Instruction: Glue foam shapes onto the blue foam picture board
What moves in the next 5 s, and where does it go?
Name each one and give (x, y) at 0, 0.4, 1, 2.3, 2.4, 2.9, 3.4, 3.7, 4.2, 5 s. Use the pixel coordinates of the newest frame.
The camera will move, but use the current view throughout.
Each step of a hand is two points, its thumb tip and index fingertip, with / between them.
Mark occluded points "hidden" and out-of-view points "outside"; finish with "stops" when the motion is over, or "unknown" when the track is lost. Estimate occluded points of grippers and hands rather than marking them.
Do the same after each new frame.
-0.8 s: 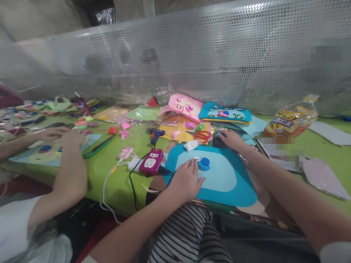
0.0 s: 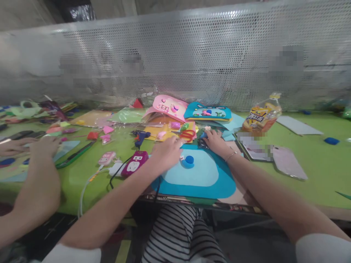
small clear packet of white pieces: (180, 142) (182, 141) (188, 139) (191, 143) (192, 143) (191, 143) (191, 141) (190, 143) (183, 142) hidden
small clear bag of blue foam shapes: hidden hidden hidden hidden hidden hidden hidden hidden (208, 135) (199, 133)
left hand: (183, 150)/(182, 143) (183, 144)/(180, 141) (190, 142)/(191, 136) (193, 146)/(195, 136) (194, 147)/(195, 138) (195, 147)/(196, 142) (191, 143)/(194, 136) (192, 146)/(196, 139) (186, 143)/(185, 135) (190, 140)/(187, 131)
right hand: (204, 138)/(205, 131) (203, 138)/(201, 134) (195, 140)/(191, 139) (194, 145)/(193, 141) (194, 147)/(192, 142) (196, 145)/(198, 145) (196, 142)/(193, 140) (195, 144)/(194, 145) (221, 133)/(216, 130) (203, 135)/(205, 139)

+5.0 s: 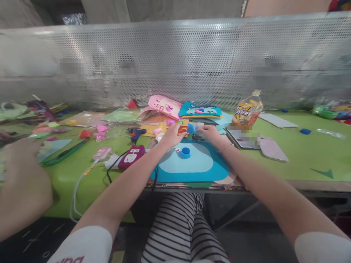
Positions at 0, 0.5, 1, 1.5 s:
small clear bag of blue foam shapes: (193, 128) (184, 129) (182, 130) (183, 132)
right hand: (196, 129)/(199, 133) (190, 133)/(196, 132) (194, 132)/(193, 130) (188, 133)/(188, 133)

